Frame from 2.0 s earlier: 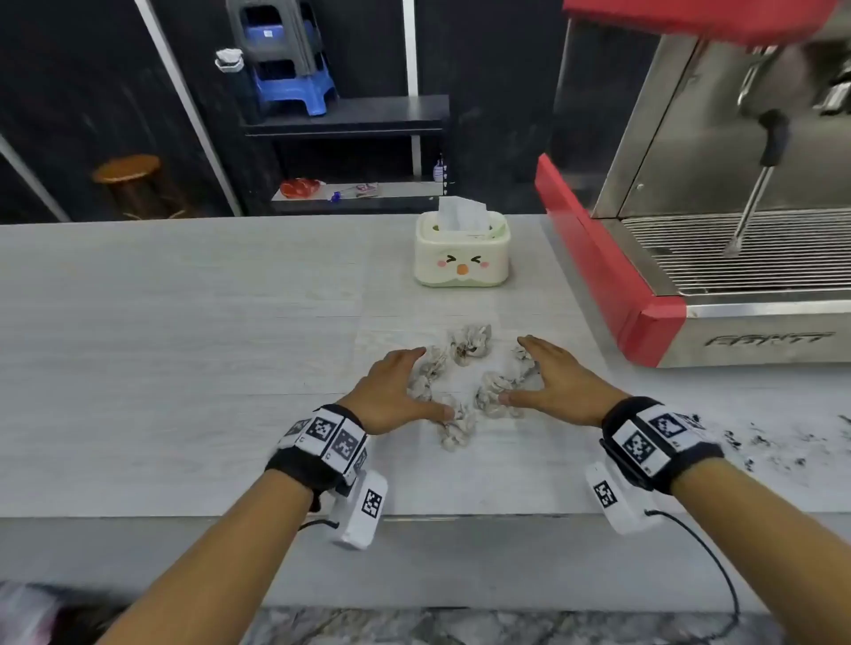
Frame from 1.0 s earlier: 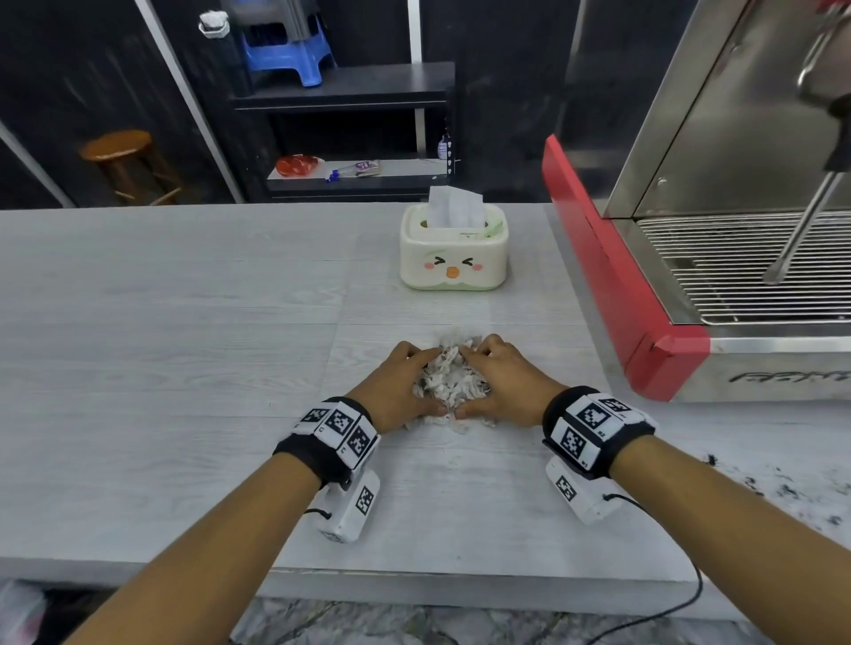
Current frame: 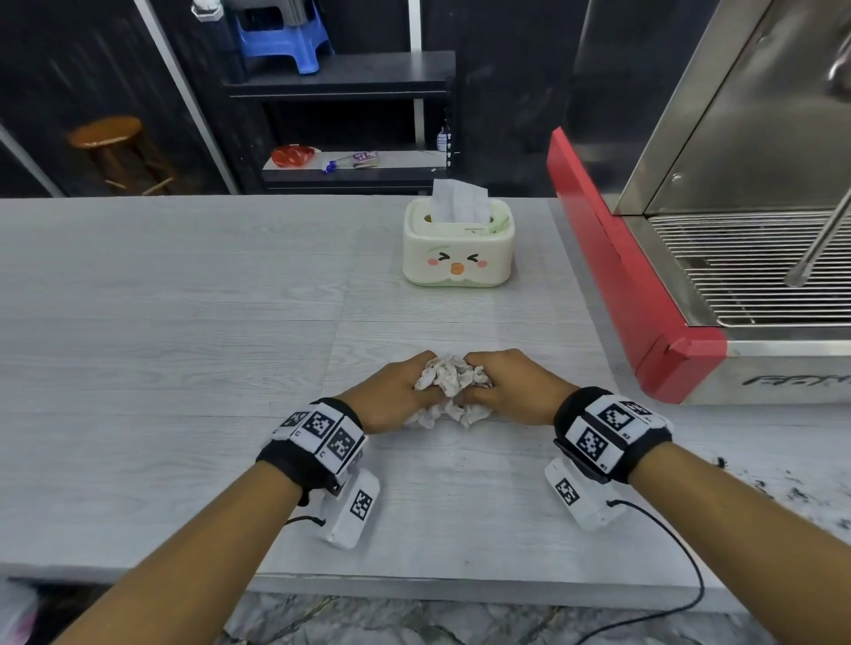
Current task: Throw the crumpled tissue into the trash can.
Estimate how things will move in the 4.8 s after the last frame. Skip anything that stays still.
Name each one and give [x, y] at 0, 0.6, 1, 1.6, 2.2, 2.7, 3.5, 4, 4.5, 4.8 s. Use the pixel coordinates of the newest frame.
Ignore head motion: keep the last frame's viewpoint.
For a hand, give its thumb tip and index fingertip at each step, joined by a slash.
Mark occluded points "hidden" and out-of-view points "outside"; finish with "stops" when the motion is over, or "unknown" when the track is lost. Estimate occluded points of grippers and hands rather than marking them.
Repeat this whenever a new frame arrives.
bunch of crumpled tissues: [451, 388] [453, 379] [504, 424] [726, 543] outside outside outside outside outside outside
left hand: [448, 388]/[451, 375] [440, 348]/[453, 358] [494, 394]/[504, 400] [737, 499]/[718, 515] outside outside outside outside outside outside
right hand: [455, 396]/[455, 385] [452, 361]/[469, 379] [504, 402]/[518, 421] [738, 522]/[744, 543] outside outside outside outside outside outside

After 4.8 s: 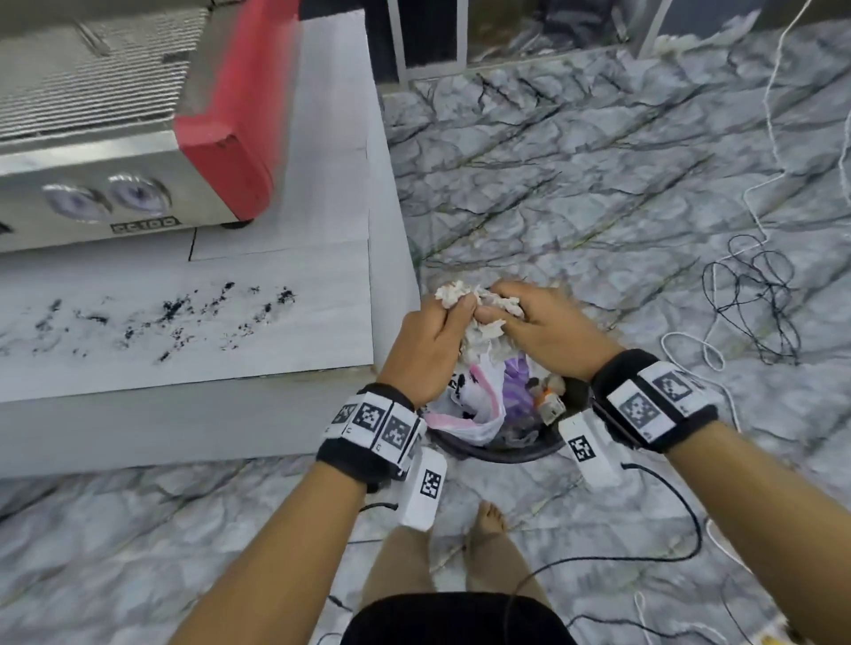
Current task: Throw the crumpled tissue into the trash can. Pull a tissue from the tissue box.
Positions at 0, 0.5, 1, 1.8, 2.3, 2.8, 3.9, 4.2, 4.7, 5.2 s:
bunch of crumpled tissues: [480, 317] [470, 362] [458, 379] [474, 406] [474, 406] hidden hidden hidden hidden hidden
left hand: [470, 295]/[466, 322] [459, 336]/[466, 353] [457, 362]/[451, 364] [469, 369]/[468, 371] [474, 411]/[482, 411] [295, 499]/[312, 494] outside outside outside outside
right hand: [475, 305]/[487, 316] [467, 345]/[478, 356] [457, 375]/[460, 374] [488, 373]/[486, 375] [486, 389]/[478, 388] [303, 483]/[300, 486] outside outside outside outside

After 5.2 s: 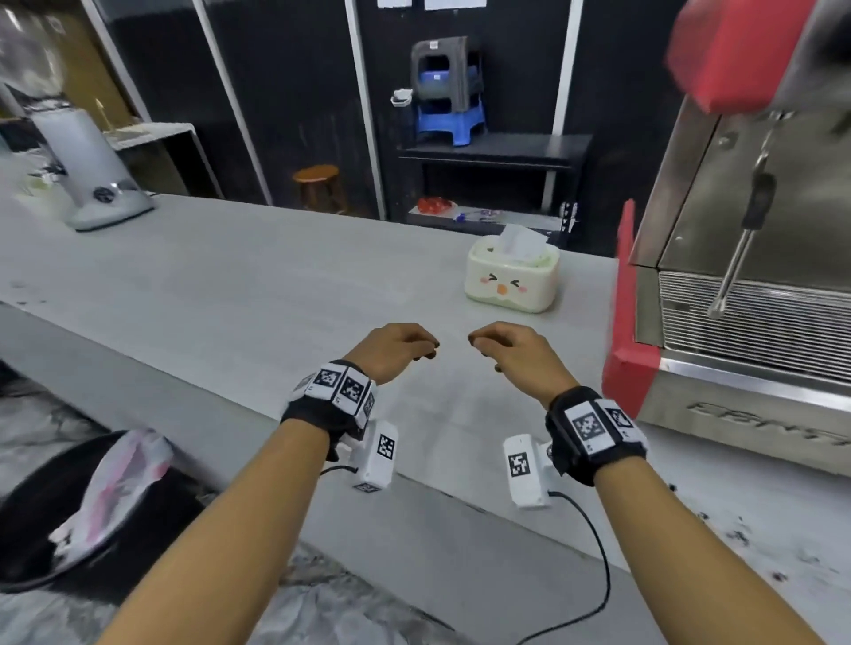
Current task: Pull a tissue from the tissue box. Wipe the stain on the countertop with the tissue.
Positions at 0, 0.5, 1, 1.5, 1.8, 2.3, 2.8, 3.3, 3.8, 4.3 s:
flat white tissue: [521, 243] [521, 243] [521, 243] [521, 243] [523, 245] [516, 216] [484, 244] [428, 318] [381, 380] [367, 381]
left hand: [431, 343]/[440, 346] [469, 262]/[474, 264] [485, 225]/[489, 224] [508, 234]/[499, 230] [512, 239]/[501, 234] [508, 209]/[510, 212] [474, 241]/[477, 240] [420, 313]/[421, 315] [374, 370]/[362, 377] [351, 372]/[359, 354]
right hand: [478, 337]/[468, 335] [503, 261]/[497, 262] [525, 228]/[525, 227] [535, 234]/[552, 232] [529, 244]/[544, 242] [530, 215]/[532, 216] [497, 235]/[505, 234] [439, 309]/[452, 315] [391, 374]/[404, 374] [362, 372]/[384, 347]

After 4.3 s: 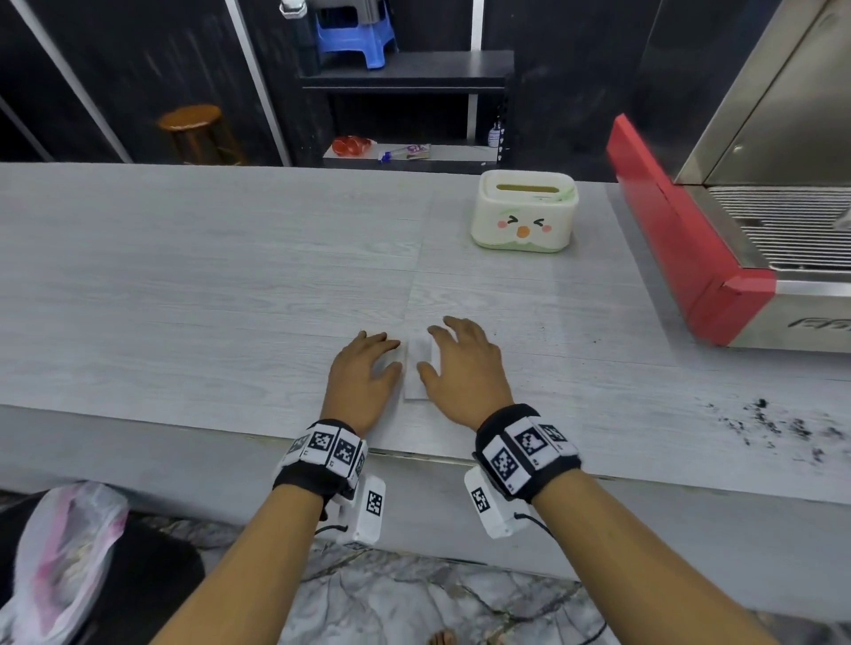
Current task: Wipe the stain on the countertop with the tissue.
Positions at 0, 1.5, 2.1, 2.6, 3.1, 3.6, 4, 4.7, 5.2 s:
flat white tissue: [423, 368] [468, 359] [553, 363] [479, 332] [494, 323] [569, 337] [481, 311] [572, 320] [559, 342]
left hand: [397, 362]/[396, 338] [402, 358]/[402, 330] [402, 358]/[403, 331] [427, 343]/[425, 321] [439, 337]/[439, 318] [444, 338]/[441, 315] [439, 321]/[437, 299] [441, 328]/[438, 298] [460, 342]/[453, 313]
right hand: [420, 360]/[431, 324] [415, 377]/[436, 342] [502, 374]/[528, 343] [432, 336]/[454, 312] [451, 337]/[470, 312] [516, 336]/[539, 320] [441, 314]/[458, 305] [525, 320]/[547, 306] [530, 342]/[534, 324]

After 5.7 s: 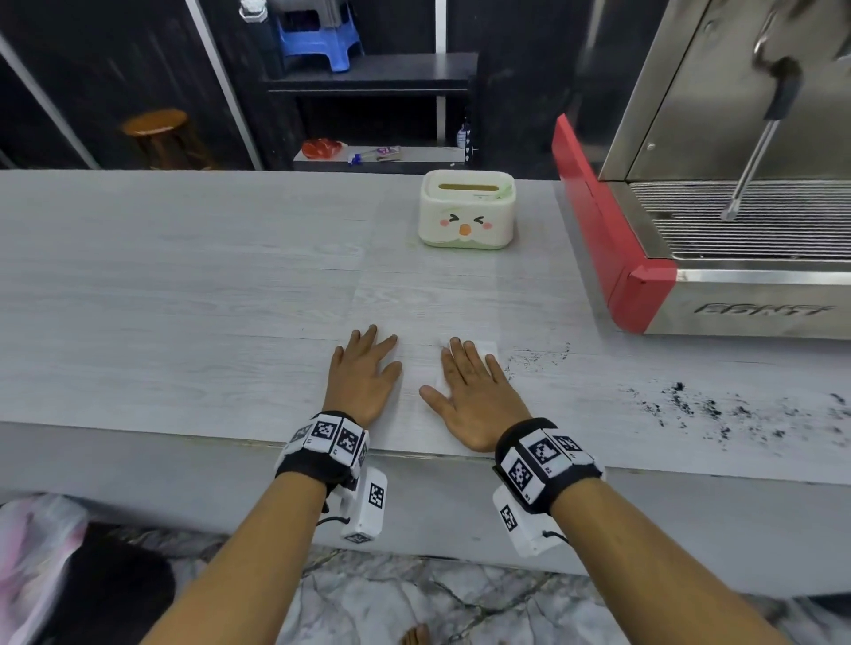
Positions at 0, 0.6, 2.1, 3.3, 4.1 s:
flat white tissue: [475, 359] [530, 374] [520, 357] [566, 353] [576, 355]
left hand: [396, 359]/[393, 331] [397, 359]/[394, 330] [433, 363]/[430, 334] [455, 359]/[451, 329] [457, 360]/[456, 331]
right hand: [425, 388]/[446, 349] [476, 397]/[497, 352] [509, 372]/[484, 340] [561, 367]/[558, 333] [578, 375]/[568, 338]

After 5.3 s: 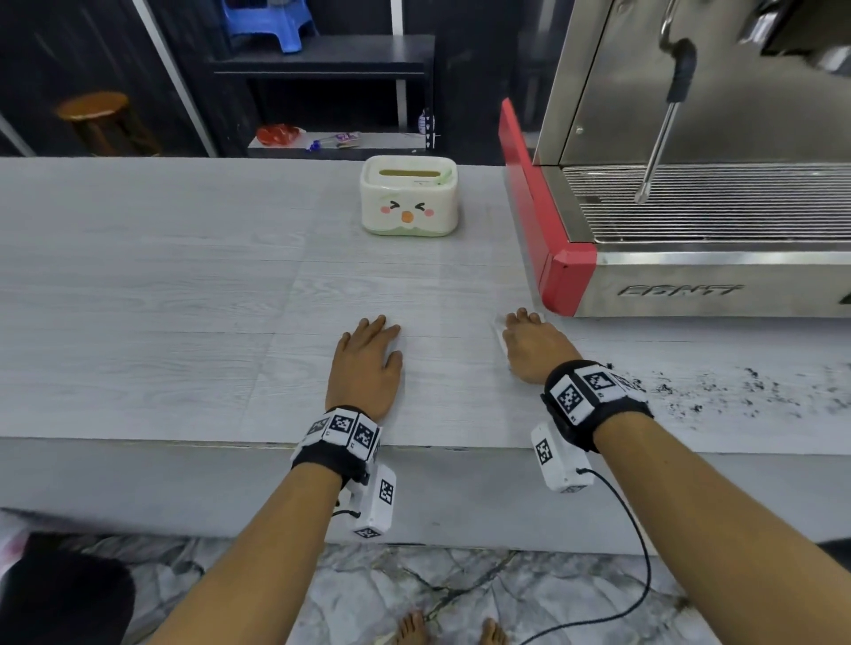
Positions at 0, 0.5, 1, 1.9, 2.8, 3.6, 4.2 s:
flat white tissue: [516, 330] [505, 379] [594, 386] [588, 360] [544, 335] [575, 392] [649, 388]
left hand: [393, 349]/[395, 320] [445, 368]/[442, 334] [454, 377]/[453, 346] [487, 369]/[484, 337] [488, 370]/[485, 338] [490, 372]/[490, 340] [542, 382]/[536, 349]
right hand: [520, 344]/[514, 321] [497, 410]/[490, 379] [586, 411]/[574, 370] [581, 390]/[575, 345] [535, 362]/[533, 320] [579, 406]/[561, 370] [637, 419]/[617, 372]

